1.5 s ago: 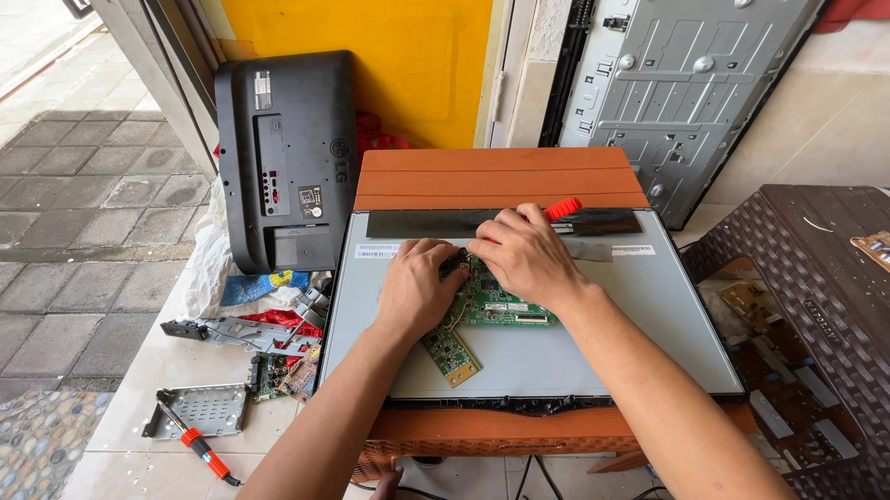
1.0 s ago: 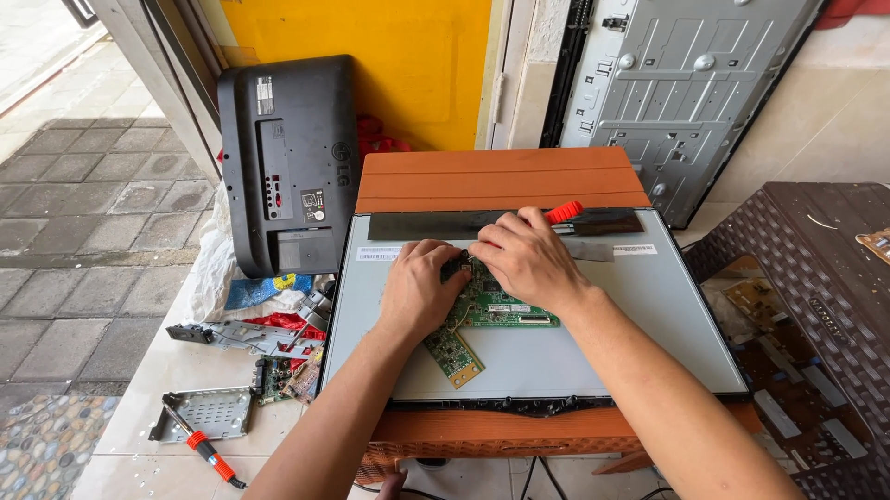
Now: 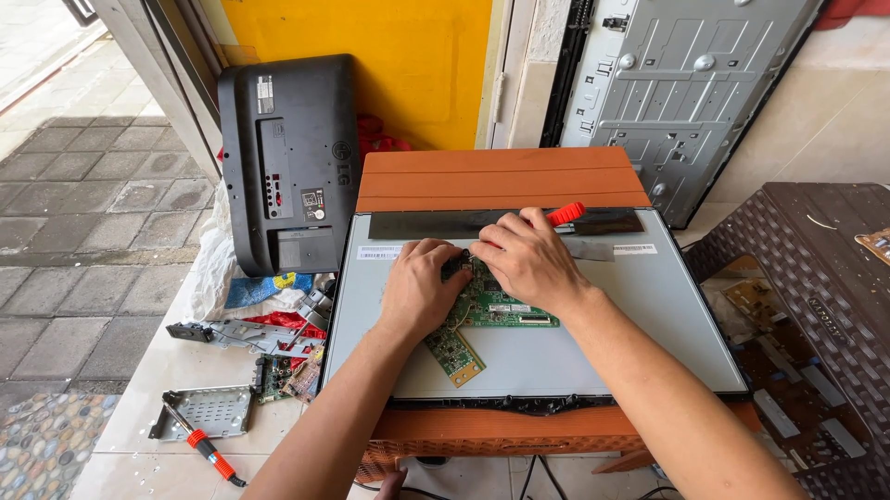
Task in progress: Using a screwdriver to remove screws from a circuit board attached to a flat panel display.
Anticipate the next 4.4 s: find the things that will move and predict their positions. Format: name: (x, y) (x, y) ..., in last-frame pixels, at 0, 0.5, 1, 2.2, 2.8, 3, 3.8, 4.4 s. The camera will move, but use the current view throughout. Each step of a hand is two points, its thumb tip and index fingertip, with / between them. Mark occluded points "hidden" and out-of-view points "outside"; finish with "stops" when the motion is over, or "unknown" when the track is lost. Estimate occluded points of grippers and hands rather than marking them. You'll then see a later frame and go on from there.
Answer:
red-handled cutting pliers: (526, 231) (529, 228) (529, 216) (531, 246) (528, 249) stops
large green circuit board: (498, 292) (499, 291) (497, 289) (491, 312) stops
narrow green and gold circuit board: (442, 337) (442, 337) (442, 337) (421, 332) stops
left hand: (466, 274)/(459, 254) (465, 273)/(458, 253) (468, 271)/(459, 255) (483, 289)/(472, 259) stops
right hand: (480, 250)/(480, 253) (482, 248)/(482, 252) (485, 237)/(481, 235) (509, 251)/(514, 245) (499, 261)/(502, 254) (498, 262)/(498, 255) (494, 260)/(500, 258) (496, 260)/(507, 261)

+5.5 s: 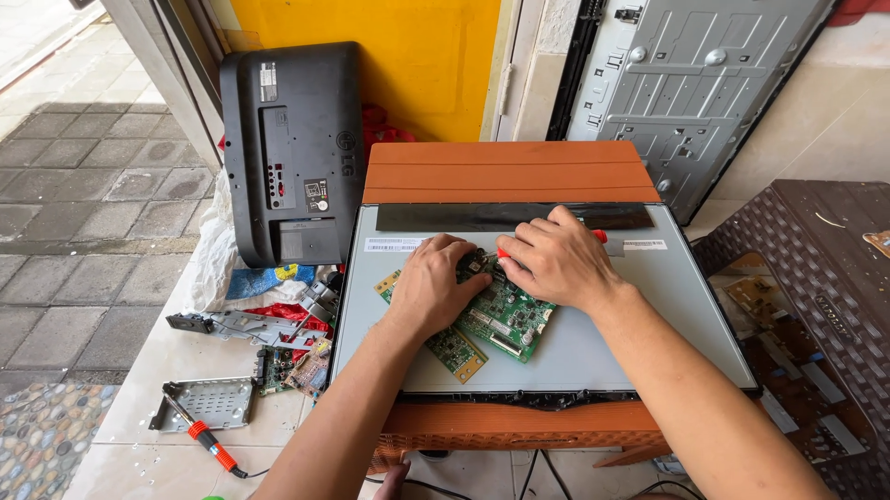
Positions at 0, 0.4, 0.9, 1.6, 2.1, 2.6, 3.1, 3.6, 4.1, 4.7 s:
right hand: (502, 255)/(505, 249) (502, 254)/(505, 248) (504, 256)/(503, 247) (504, 255)/(501, 245) (503, 255)/(500, 246) (505, 252)/(502, 241) (510, 240)/(502, 228) (505, 253)/(502, 249) stops

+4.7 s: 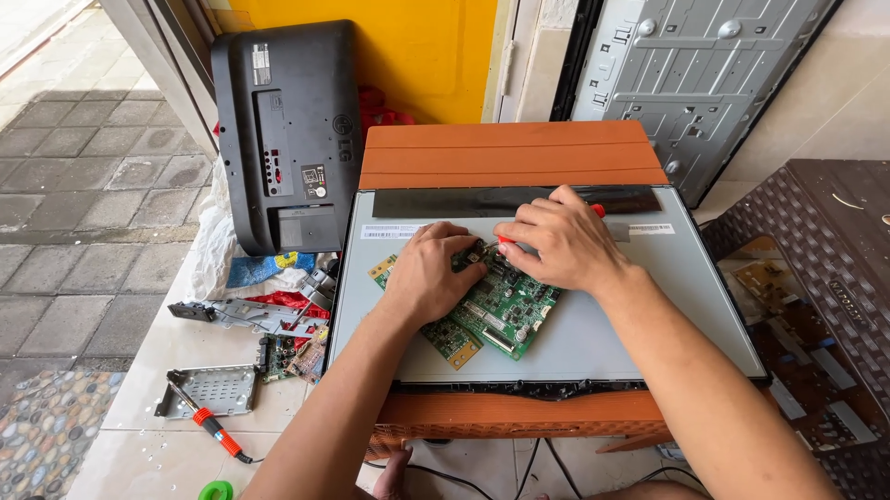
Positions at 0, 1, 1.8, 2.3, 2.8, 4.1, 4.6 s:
narrow green and gold circuit board: (424, 312) (424, 312) (424, 312) (424, 312) (424, 312) (424, 312) (412, 288)
right hand: (504, 243)/(502, 236) (501, 239)/(499, 230) (498, 241)/(499, 233) (500, 237)/(509, 235) (493, 236)/(511, 238) (497, 230)/(506, 218) (509, 244)/(518, 237)

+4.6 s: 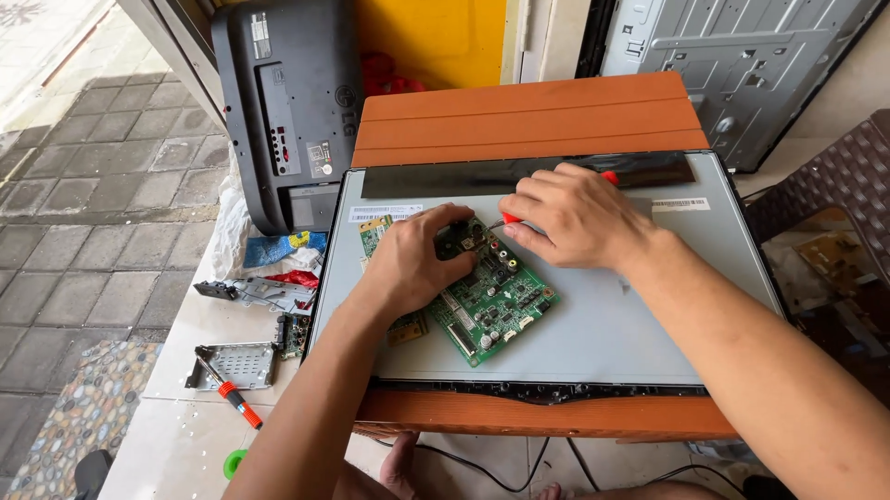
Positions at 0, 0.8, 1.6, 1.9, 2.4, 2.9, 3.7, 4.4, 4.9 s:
right hand: (504, 227)/(516, 218) (501, 231)/(520, 224) (500, 231)/(514, 220) (499, 233)/(515, 221) (501, 234)/(508, 217) (502, 233)/(504, 212) (503, 231)/(501, 211) (504, 230)/(500, 209) (514, 223)/(511, 204)

